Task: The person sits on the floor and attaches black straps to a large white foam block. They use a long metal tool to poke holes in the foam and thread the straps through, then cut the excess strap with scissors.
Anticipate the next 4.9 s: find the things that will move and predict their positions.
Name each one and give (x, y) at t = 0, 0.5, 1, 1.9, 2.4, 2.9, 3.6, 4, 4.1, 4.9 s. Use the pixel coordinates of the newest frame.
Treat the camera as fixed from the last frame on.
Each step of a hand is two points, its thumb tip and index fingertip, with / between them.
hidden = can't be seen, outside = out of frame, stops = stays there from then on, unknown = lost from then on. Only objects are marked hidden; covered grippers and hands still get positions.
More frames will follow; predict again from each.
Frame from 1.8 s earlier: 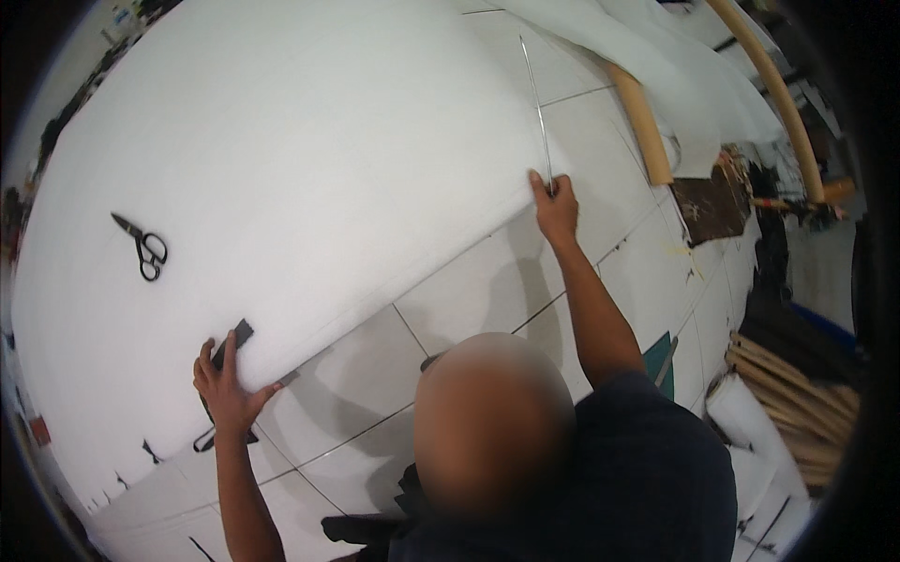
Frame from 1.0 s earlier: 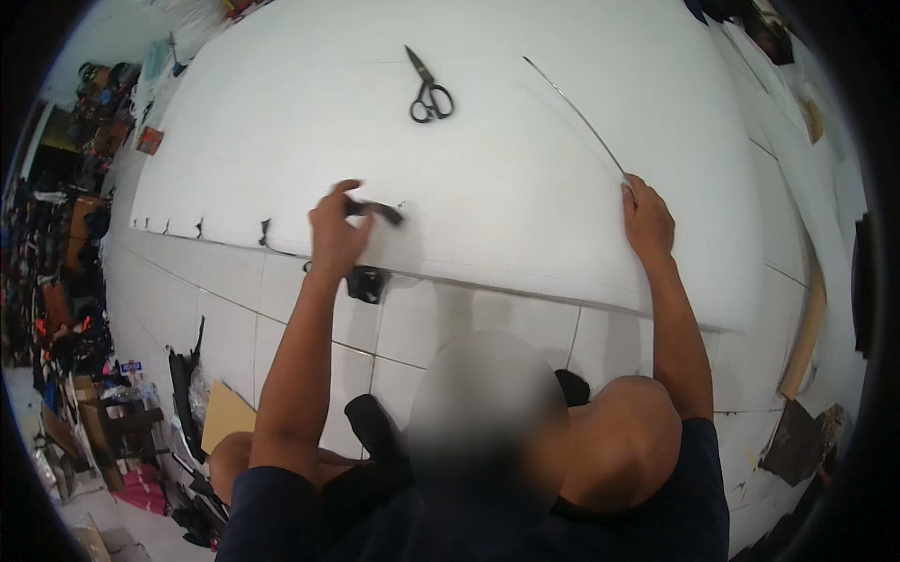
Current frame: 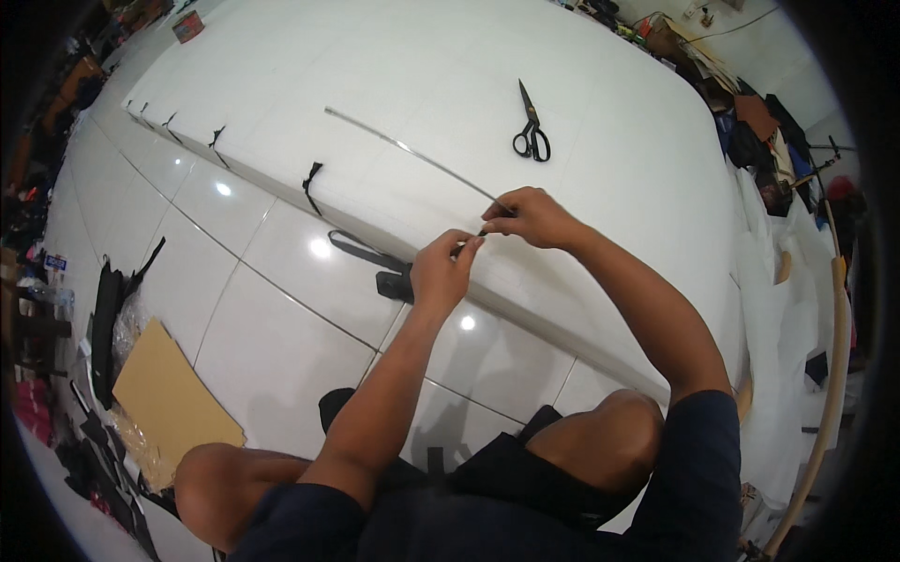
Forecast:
long red-handled screwdriver: (436, 166) (488, 141) (573, 254) (508, 211) (489, 215) (472, 211) (472, 211) (484, 213) (484, 214) (501, 196)
long black strap: (471, 242) (417, 230) (408, 231) (410, 237) (406, 218) stops
left hand: (480, 244)/(465, 246) (456, 234)/(446, 251) (458, 236)/(406, 253) (456, 236)/(401, 258) (430, 229)/(401, 255) (434, 229)/(400, 247) (414, 240)/(399, 247) (387, 242)/(429, 235) (390, 240)/(433, 234) (406, 237)/(433, 227)
right hand: (490, 227)/(490, 220) (520, 202)/(520, 187) (648, 290)/(625, 263) (547, 187)/(544, 194) (512, 189)/(505, 198) (503, 190)/(502, 194) (493, 185)/(494, 189) (501, 189)/(500, 193) (506, 190)/(503, 192) (509, 186)/(519, 175)

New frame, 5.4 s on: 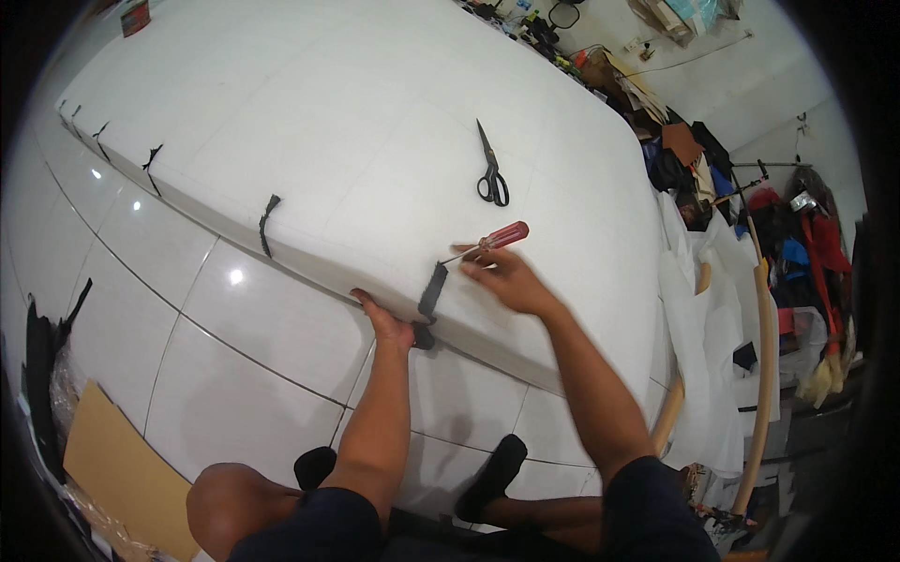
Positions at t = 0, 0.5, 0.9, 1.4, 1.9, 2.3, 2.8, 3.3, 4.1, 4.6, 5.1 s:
long red-handled screwdriver: (470, 251) (474, 242) (466, 255) (463, 260) (499, 239) (560, 234) (529, 268) stops
long black strap: (430, 296) (430, 296) (430, 296) (439, 316) (418, 314) (417, 309) (410, 320) (397, 340) (397, 304) (409, 294) (396, 320)
left hand: (347, 292)/(376, 277) (347, 289)/(372, 274) (346, 294)/(374, 279) (417, 291)/(366, 304) (407, 290)/(358, 294) (344, 293)/(382, 283) (382, 294)/(392, 297) (379, 352)/(373, 356) (397, 307)/(386, 305) (399, 297)/(391, 296) (394, 312)/(384, 311)
right hand: (460, 266)/(456, 252) (452, 249)/(457, 254) (440, 260)/(445, 257) (436, 268)/(436, 266) (485, 236)/(481, 239) (565, 212)/(557, 219) (489, 325)/(492, 317) (397, 337)/(391, 342) (396, 368)/(399, 368) (420, 318)/(422, 314) (405, 305)/(399, 300)

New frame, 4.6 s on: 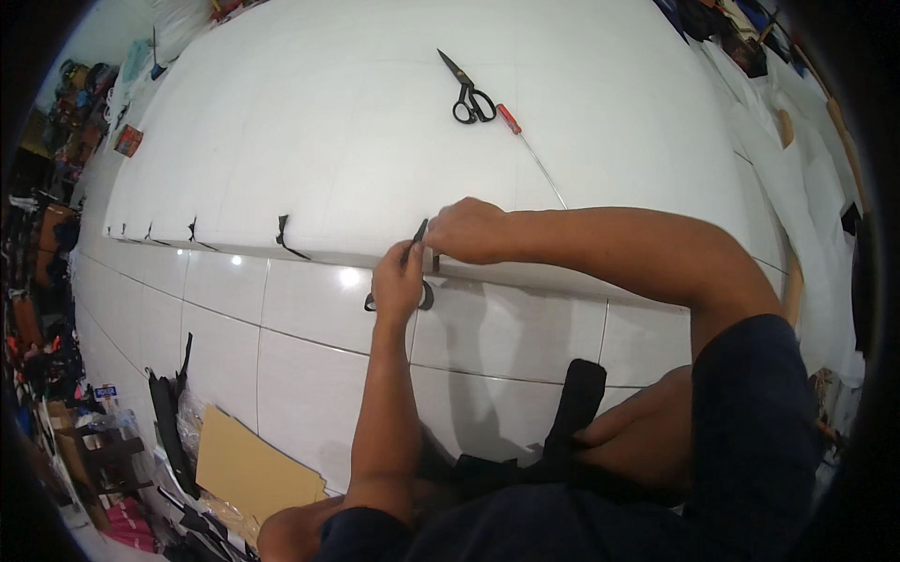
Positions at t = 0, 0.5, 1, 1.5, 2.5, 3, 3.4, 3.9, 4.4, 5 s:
black scissors: (467, 87) (467, 87) (467, 87) (467, 87) (467, 87) (467, 87) (467, 87) (467, 87) (470, 91) (489, 170)
long black strap: (416, 242) (420, 270) (430, 250) (428, 278) (431, 270) (426, 270) (432, 275) (425, 271) (357, 294) (407, 268)
left hand: (419, 247)/(419, 247) (429, 261)/(421, 263) (419, 251)/(419, 251) (417, 254)/(411, 266) (419, 259)/(416, 258) (420, 257)/(414, 259) (413, 252)/(415, 252) (408, 263)/(401, 266) (343, 309)/(331, 311) (420, 269)/(405, 249)
right hand: (443, 260)/(448, 256) (432, 252)/(427, 249) (431, 237)/(433, 227) (438, 250)/(439, 243) (434, 250)/(422, 251) (430, 258)/(430, 252) (437, 249)/(432, 244) (432, 245)/(430, 241) (477, 118)/(479, 118) (511, 207)/(532, 183)

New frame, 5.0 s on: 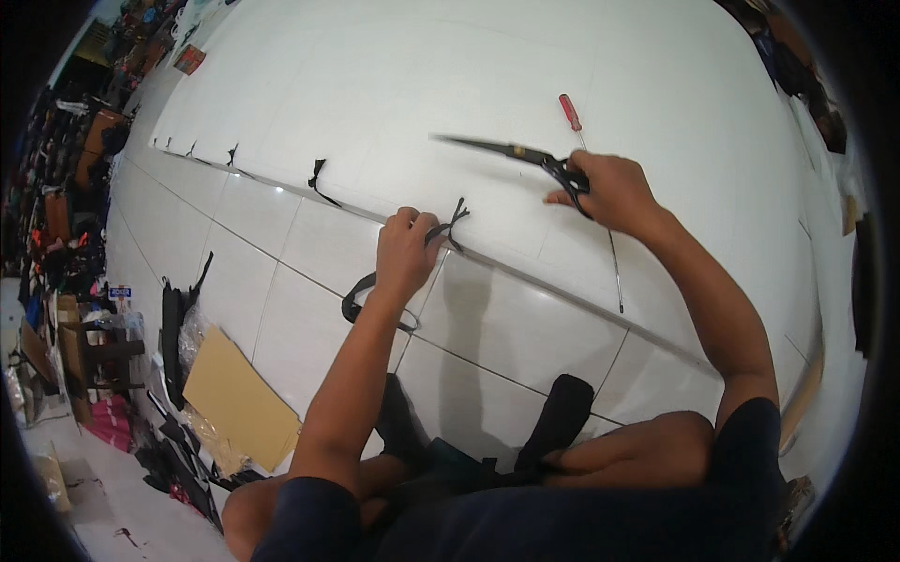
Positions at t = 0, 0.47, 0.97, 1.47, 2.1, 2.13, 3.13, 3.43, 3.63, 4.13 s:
black scissors: (537, 157) (523, 221) (532, 113) (504, 96) stops
long black strap: (429, 239) (396, 284) (389, 239) (418, 270) (523, 229) (524, 228) (526, 291) (658, 288) (635, 298) (621, 300)
large white foam sheet: (485, 84) (485, 84) (485, 84) (485, 84) (485, 84) (485, 84) (674, 169) (673, 144) (623, 141) (620, 176)
left hand: (444, 242)/(433, 218) (421, 220)/(407, 227) (367, 154)/(382, 170) (415, 243)/(406, 235) (554, 237)/(530, 200) (555, 237)/(531, 199) (576, 260)/(562, 228) (672, 309)/(686, 284) (673, 301)/(678, 282) (670, 315)/(680, 279)
right hand: (552, 202)/(581, 183) (550, 264)/(574, 234) (539, 168)/(559, 162) (578, 124)/(579, 97) (757, 224)/(773, 207) (764, 237)/(782, 219) (780, 300)/(781, 305) (814, 287)/(804, 274) (724, 352)/(730, 316) (722, 375)/(731, 349)

